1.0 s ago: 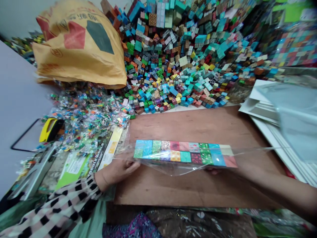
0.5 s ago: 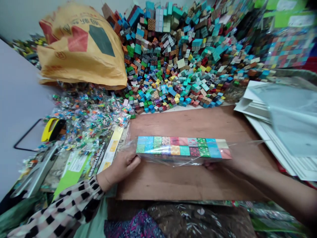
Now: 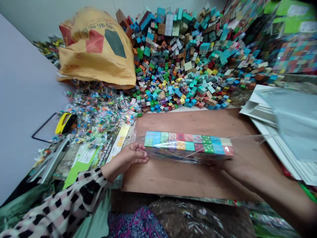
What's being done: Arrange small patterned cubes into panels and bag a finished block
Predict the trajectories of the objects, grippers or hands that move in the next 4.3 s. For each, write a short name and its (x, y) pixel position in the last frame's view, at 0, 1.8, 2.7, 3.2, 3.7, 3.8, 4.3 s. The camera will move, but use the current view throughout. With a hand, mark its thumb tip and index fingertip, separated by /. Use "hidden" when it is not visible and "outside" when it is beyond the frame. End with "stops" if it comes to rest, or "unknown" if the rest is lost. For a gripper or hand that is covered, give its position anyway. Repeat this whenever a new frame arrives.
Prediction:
left hand: (147, 155)/(145, 150) (155, 154)/(151, 154) (150, 151)/(156, 148) (164, 149)/(156, 134) (165, 154)/(155, 138) (164, 154)/(156, 141) (165, 153)/(159, 129)

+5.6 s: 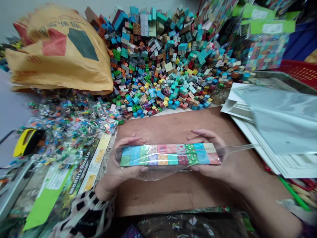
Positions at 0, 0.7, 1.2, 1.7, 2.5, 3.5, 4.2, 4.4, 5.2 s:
block of patterned cubes in clear plastic bag: (170, 157) (170, 156) (168, 156) (164, 155) (165, 140) (167, 144) (166, 143) (164, 141) (156, 140)
left hand: (148, 167)/(137, 140) (145, 170)/(144, 158) unknown
right hand: (191, 166)/(192, 135) (186, 169)/(181, 164) (185, 170)/(182, 168) (190, 168)/(183, 155) (186, 151)/(180, 142) (151, 185)/(137, 172) (143, 174)/(135, 171) (143, 173)/(135, 169) (175, 181)/(168, 174)

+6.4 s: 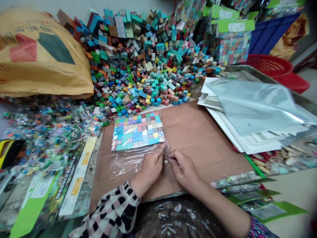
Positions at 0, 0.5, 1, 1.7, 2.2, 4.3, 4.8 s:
left hand: (161, 152)/(169, 145) (161, 153)/(168, 141) (162, 152)/(168, 142) (120, 177)/(119, 168) (116, 166)/(118, 173) (158, 147)/(165, 145) (158, 148)/(164, 141)
right hand: (173, 159)/(169, 162) (166, 158)/(165, 163) (166, 164)/(168, 172) (145, 187)/(133, 180) (119, 165)/(113, 160) (153, 166)/(150, 174) (159, 166)/(153, 173)

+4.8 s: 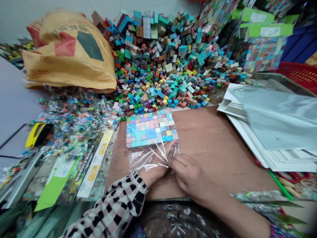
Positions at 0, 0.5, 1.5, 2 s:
left hand: (172, 148)/(179, 142) (178, 162)/(181, 148) (130, 170)/(123, 163) (112, 142)/(114, 142)
right hand: (176, 166)/(169, 172) (166, 154)/(166, 159) (181, 175)/(184, 152) (194, 132)/(185, 126)

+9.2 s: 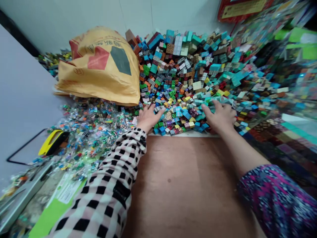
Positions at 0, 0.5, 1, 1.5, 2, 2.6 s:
bunch of small loose patterned cubes: (181, 118) (175, 126) (174, 151) (175, 172) (177, 178) (179, 181)
left hand: (165, 109)/(154, 104) (174, 115)/(170, 113) (172, 150)/(172, 137) (166, 188)/(172, 166) (161, 195)/(164, 169) (167, 190)/(164, 168)
right hand: (202, 106)/(213, 102) (175, 119)/(179, 113) (175, 165)/(175, 139) (168, 183)/(166, 156) (164, 210)/(166, 172) (174, 218)/(179, 174)

